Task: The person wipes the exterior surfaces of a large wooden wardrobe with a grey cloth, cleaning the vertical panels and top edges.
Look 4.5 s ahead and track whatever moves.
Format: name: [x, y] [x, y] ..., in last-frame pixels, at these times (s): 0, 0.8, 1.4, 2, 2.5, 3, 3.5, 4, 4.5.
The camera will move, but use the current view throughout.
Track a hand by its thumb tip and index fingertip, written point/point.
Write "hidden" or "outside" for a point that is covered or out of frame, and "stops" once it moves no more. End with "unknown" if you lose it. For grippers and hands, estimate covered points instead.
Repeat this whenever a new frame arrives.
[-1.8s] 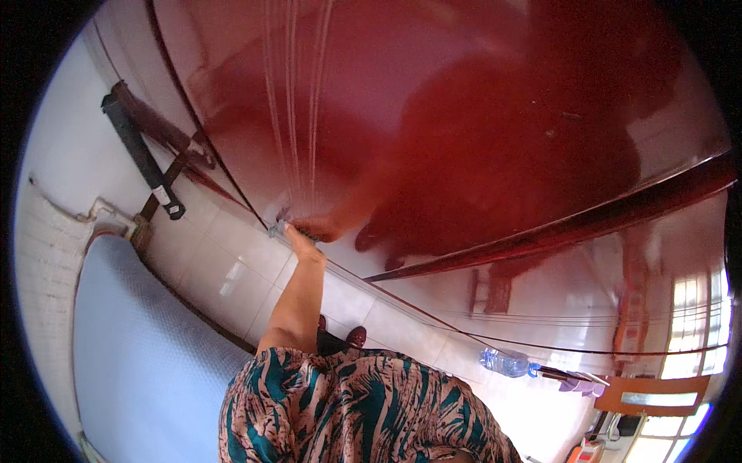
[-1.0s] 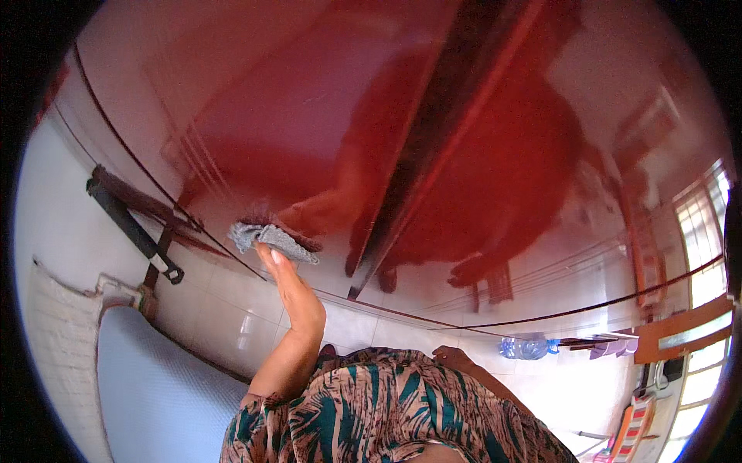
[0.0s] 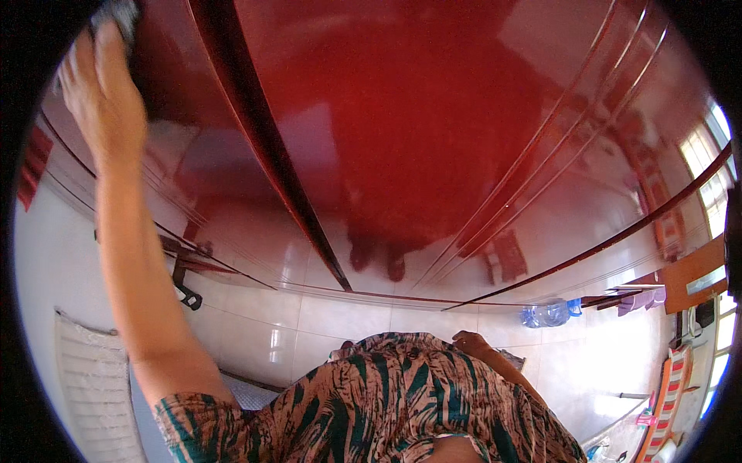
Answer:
grey cleaning cloth: [116, 21] [148, 117] hidden hidden hidden [278, 239] [263, 277] [329, 287] [317, 266]
left hand: [136, 45]/[120, 19] [204, 149]/[126, 125] unknown
right hand: [453, 346]/[450, 347] [449, 351]/[443, 349] [435, 345]/[434, 343] [425, 328]/[424, 326] [444, 328]/[442, 328] [464, 337]/[458, 336] [474, 352]/[469, 348] [492, 381]/[490, 373] [472, 361]/[465, 353]

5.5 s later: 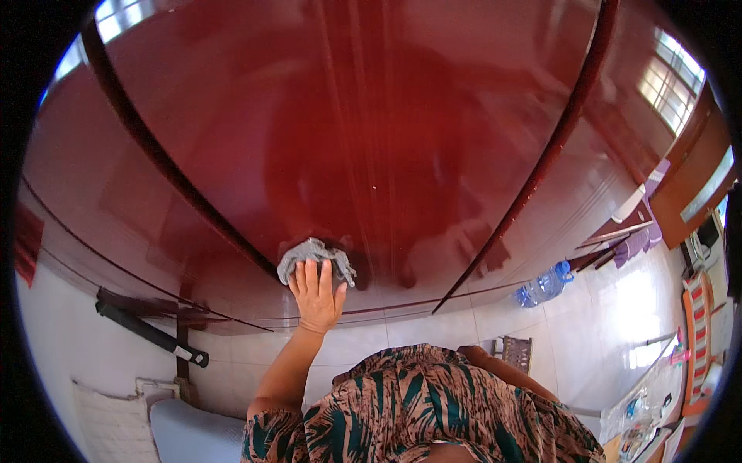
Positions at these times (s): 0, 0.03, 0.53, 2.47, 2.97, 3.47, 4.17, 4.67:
grey cleaning cloth: [317, 260] [322, 263] [217, 95] [333, 60] hidden [450, 212] hidden [492, 100]
left hand: [340, 278]/[318, 252] [343, 283]/[323, 257] [269, 138]/[220, 84] [376, 131]/[373, 66] unknown

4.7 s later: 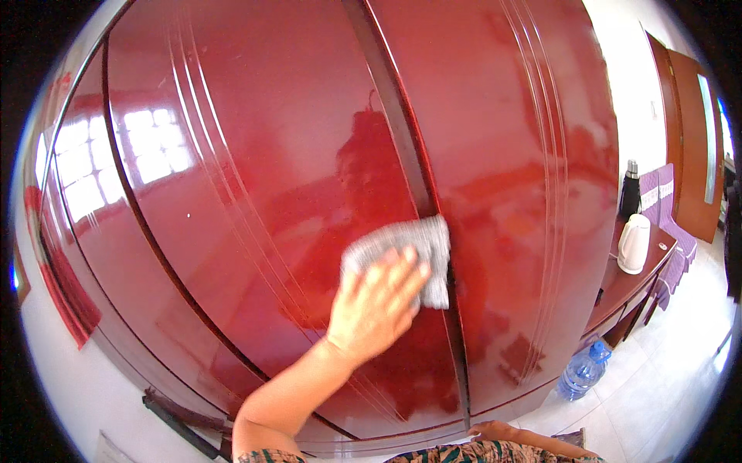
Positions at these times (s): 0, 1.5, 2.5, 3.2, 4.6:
grey cleaning cloth: [399, 259] [344, 92] [255, 129] [251, 331] [329, 58]
left hand: [409, 308]/[424, 267] [376, 151]/[372, 89] [298, 175]/[276, 113] [291, 346]/[254, 327] [359, 98]/[342, 44]
right hand: [468, 442]/[466, 435] [454, 439]/[450, 430] [433, 432]/[426, 426] [428, 435]/[420, 428] [417, 349]/[400, 339]

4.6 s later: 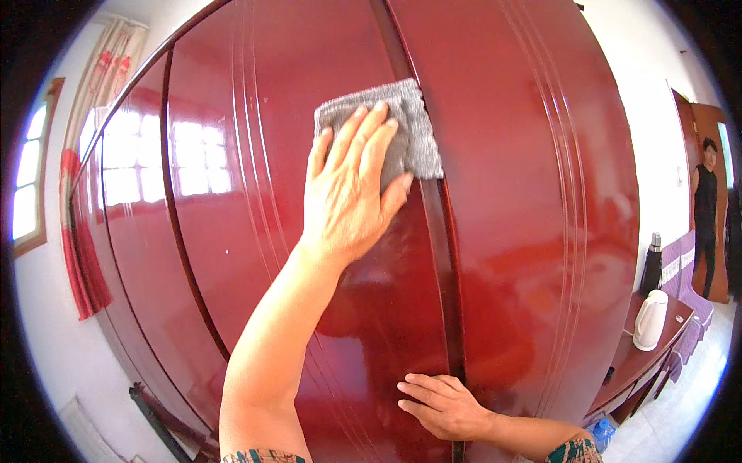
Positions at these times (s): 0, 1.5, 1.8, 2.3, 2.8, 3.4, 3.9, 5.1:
grey cleaning cloth: [378, 133] [187, 130] [184, 87] [295, 318] [259, 264] [334, 390] [192, 209] [368, 96]
left hand: [402, 177]/[392, 122] [208, 145]/[187, 120] [207, 86]/[185, 74] [322, 359]/[302, 319] [290, 301]/[266, 259] [351, 413]/[339, 385] [205, 227]/[184, 201] [399, 135]/[387, 80]
right hand: [420, 414]/[405, 403] [418, 405]/[405, 395] [416, 412]/[405, 400] [421, 405]/[410, 397] [413, 397]/[409, 394] [410, 398]/[404, 392] stops

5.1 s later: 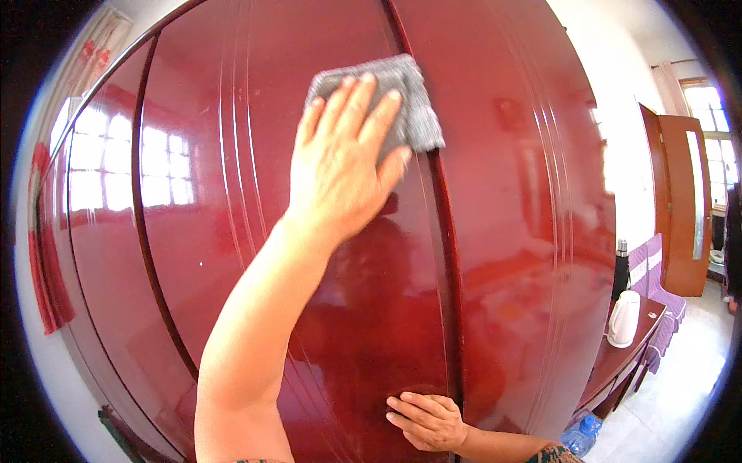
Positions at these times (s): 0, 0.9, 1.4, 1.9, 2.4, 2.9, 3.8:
grey cleaning cloth: [374, 106] [378, 160] [352, 20] outside [224, 0] [158, 46] [355, 74]
left hand: [402, 148]/[395, 92] [383, 211]/[393, 154] [371, 43]/[361, 9] outside [240, 6]/outside [173, 46]/[156, 41] [364, 117]/[371, 70]
right hand: [405, 422]/[390, 414] [402, 425]/[390, 416] [405, 420]/[389, 407] [407, 424]/[383, 406] [408, 418]/[390, 402] [407, 420]/[389, 404] [397, 402]/[384, 393]

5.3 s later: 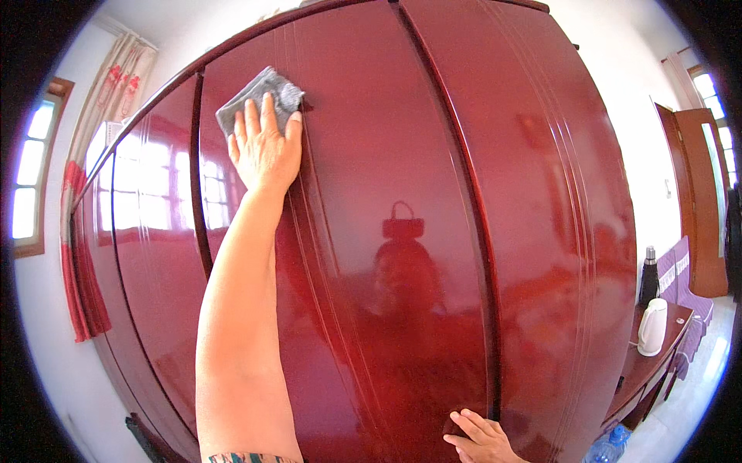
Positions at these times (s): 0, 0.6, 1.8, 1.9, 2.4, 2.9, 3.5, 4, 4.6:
grey cleaning cloth: [261, 104] [450, 199] [455, 387] [450, 431] outside outside outside outside outside
left hand: [295, 116]/[263, 95] [466, 253]/[469, 200] [456, 416]/[461, 389] [449, 453]/[458, 433] outside outside outside outside outside
right hand: [463, 447]/[451, 437] [470, 456]/[460, 447] outside outside unknown

